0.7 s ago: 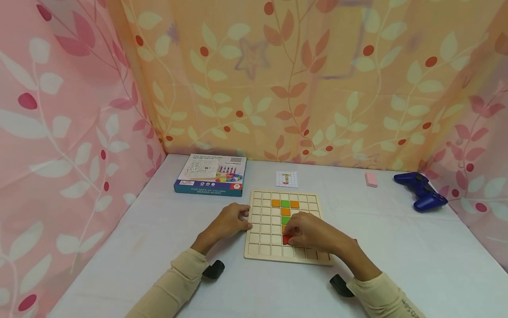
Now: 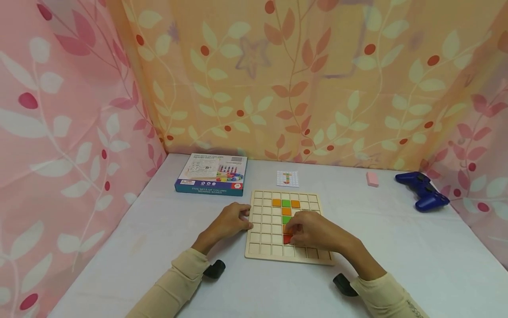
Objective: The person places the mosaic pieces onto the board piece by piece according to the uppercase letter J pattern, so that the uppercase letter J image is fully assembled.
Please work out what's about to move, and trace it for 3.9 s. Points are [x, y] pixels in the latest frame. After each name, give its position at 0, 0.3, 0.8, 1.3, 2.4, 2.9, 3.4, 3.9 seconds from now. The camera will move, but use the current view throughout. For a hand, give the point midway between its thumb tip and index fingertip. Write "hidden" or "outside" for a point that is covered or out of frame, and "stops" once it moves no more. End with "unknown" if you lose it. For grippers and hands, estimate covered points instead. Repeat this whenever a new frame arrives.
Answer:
red quarter-circle mosaic piece: hidden hidden hidden [355, 243] [340, 238] [308, 235] [287, 235] [276, 237]
right hand: [288, 240] [303, 237] [339, 243] [354, 246] [337, 242] [305, 240] [283, 240] [273, 242]

